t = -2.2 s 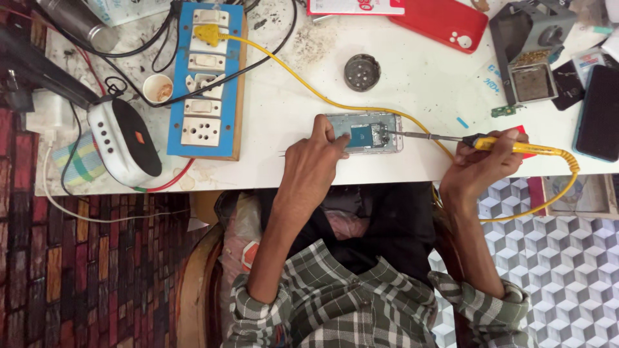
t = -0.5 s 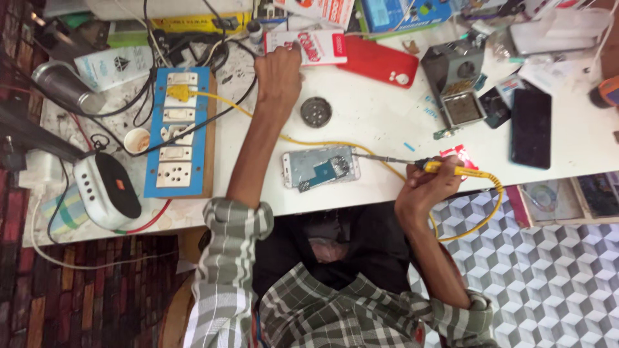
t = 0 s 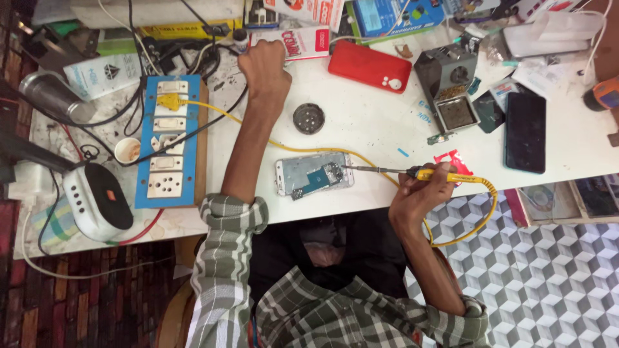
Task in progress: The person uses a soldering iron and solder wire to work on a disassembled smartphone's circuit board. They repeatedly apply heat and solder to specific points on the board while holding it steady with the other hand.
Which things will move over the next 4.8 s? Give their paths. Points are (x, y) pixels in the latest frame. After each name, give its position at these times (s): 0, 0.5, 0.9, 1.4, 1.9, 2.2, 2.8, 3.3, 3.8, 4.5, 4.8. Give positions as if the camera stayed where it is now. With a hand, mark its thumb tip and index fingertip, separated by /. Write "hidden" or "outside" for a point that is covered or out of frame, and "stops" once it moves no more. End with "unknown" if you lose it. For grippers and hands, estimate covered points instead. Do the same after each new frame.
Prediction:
metal tweezers: hidden (336, 64) (338, 63) (336, 69) (333, 76) (332, 81) (302, 147) (273, 214) (273, 228) (292, 142) (302, 97)
blue L-shaped circuit board: (318, 180) (318, 180) (318, 180) (318, 180) (318, 180) (318, 180) (318, 180) (318, 180) (318, 180) (305, 152) (285, 63)
dark rounded circuit board: hidden hidden (358, 54) (368, 74) (369, 83) (354, 93) (311, 124) (253, 165) (245, 187) (252, 185) (252, 185)
red phone case: (369, 67) (368, 69) (385, 128) stops
red and white Combo packet: (289, 44) (285, 48) (290, 70) (290, 70) (290, 70) (290, 70) (255, 58) (277, 114) stops
left hand: (276, 70)/(278, 61) (334, 61)/(332, 50) (335, 56)/(343, 49) (348, 80)/(358, 65) (346, 83)/(350, 74) (322, 83)/(321, 75) (277, 31)/(268, 53) (254, 187)/(255, 167) (280, 209)/(265, 194) (268, 189)/(281, 165) (286, 84)/(294, 67)

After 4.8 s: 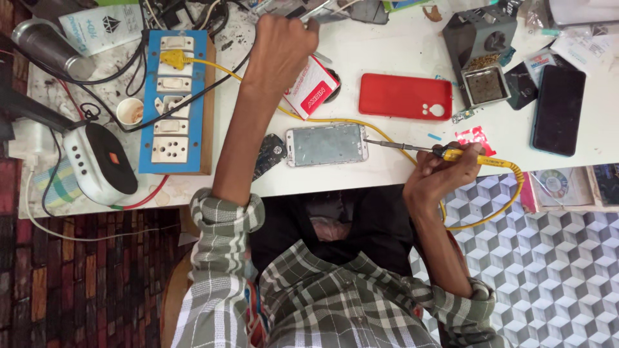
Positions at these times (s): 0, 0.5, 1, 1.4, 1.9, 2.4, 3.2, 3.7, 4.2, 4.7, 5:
yellow soldering iron: (452, 155) (453, 154) (451, 154) (448, 153) (452, 152) (455, 151) (439, 143) (432, 144) (431, 148) stops
metal tweezers: (318, 55) (289, 96) (261, 135) (239, 166) (235, 169) (237, 164) (241, 152) (297, 166) (292, 166) (282, 138) (278, 132)
blue L-shaped circuit board: (302, 12) (316, 38) (316, 38) hidden hidden hidden hidden hidden hidden hidden hidden
dark rounded circuit board: (266, 156) (266, 156) (266, 156) (248, 156) (263, 167) (332, 146) (310, 164) (318, 161) (321, 149) (314, 153) (316, 156)
red and white Combo packet: (303, 80) (288, 77) (286, 68) (284, 62) stops
left hand: (302, 38)/(311, 17) (293, 84)/(314, 59) (260, 53)/(234, 25) (261, 173)/(230, 144) (268, 189)/(253, 162) (330, 169)/(316, 138) (264, 157)/(261, 138) (316, 187)/(293, 150) (304, 165)/(310, 154) (286, 137)/(311, 130) (284, 134)/(304, 125)
right hand: (483, 148)/(455, 157) (485, 148)/(456, 155) (482, 148)/(455, 156) (477, 147)/(450, 156) (482, 147)/(458, 154) (482, 145)/(460, 151) (466, 127)/(453, 141) (456, 127)/(446, 143) (452, 132)/(447, 146) (455, 133)/(451, 145) (450, 132)/(445, 148)

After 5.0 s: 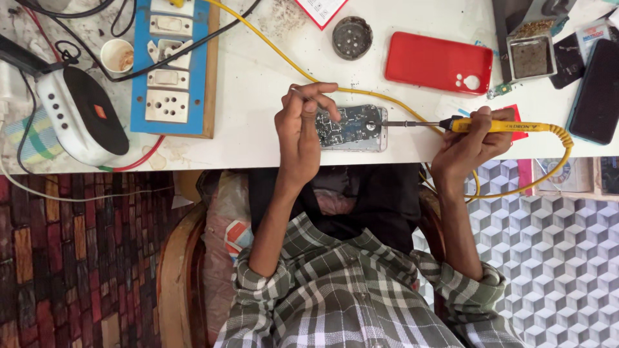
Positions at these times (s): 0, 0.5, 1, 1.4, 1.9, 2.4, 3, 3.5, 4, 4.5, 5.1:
metal tweezers: (303, 95) (313, 104) (312, 109) (318, 110) (320, 112) (322, 119) (318, 120) stops
left hand: (311, 98)/(333, 88) (320, 101)/(334, 100) (319, 110)/(332, 102) (324, 111)/(335, 112) (327, 115)/(334, 119) (325, 121)/(338, 122) (326, 117)/(339, 121) (325, 116)/(336, 122) (322, 119)/(333, 126) (319, 123)/(333, 125) (322, 119)/(333, 125)

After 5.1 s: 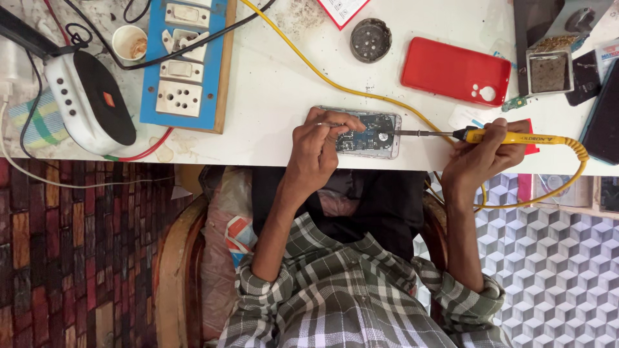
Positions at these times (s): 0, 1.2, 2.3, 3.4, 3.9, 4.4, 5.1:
yellow soldering iron: (476, 136) (479, 131) (474, 117) (473, 119) (480, 119) (477, 117) (497, 118)
right hand: (507, 121)/(495, 135) (508, 119)/(494, 133) (501, 106)/(497, 111) (486, 115)/(492, 114) (490, 108)/(496, 108) (509, 98)/(498, 109) (534, 108)/(513, 112)

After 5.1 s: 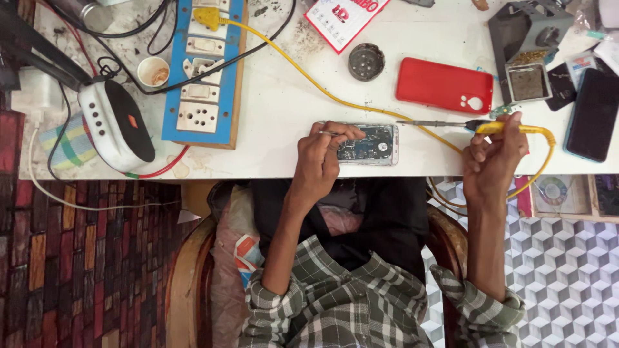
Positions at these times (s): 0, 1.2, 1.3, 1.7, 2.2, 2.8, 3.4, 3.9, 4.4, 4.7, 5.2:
yellow soldering iron: (487, 128) (485, 149) (485, 147) (472, 149) (471, 150) (472, 151) (468, 151) stops
left hand: (334, 140)/(343, 145) (332, 141)/(347, 139) (332, 142)/(348, 139) (335, 142)/(345, 143) (336, 140)/(348, 142) (334, 142)/(352, 136) (334, 142)/(350, 137) stops
right hand: (520, 117)/(501, 121) (526, 145)/(515, 144) (526, 144)/(514, 145) (514, 141)/(499, 151) (513, 143)/(497, 153) (513, 145)/(499, 151) (508, 144)/(494, 150) (507, 142)/(494, 149) (505, 143)/(491, 151) stops

